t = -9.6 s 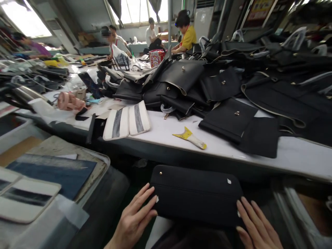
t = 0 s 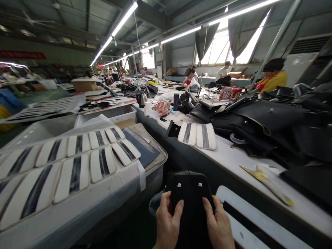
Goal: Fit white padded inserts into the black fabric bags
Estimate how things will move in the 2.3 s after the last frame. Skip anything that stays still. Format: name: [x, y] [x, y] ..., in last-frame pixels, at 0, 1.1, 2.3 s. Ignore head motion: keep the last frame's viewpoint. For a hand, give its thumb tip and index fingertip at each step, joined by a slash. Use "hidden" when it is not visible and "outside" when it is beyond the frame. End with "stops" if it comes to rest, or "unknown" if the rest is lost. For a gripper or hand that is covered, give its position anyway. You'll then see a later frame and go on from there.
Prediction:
black fabric bag with metal studs: [190, 210] [192, 209] [196, 225]
left hand: [181, 203]/[176, 196] [190, 173]/[200, 178] [201, 191]/[209, 188]
right hand: [205, 199]/[203, 201] [204, 192]/[203, 181] unknown

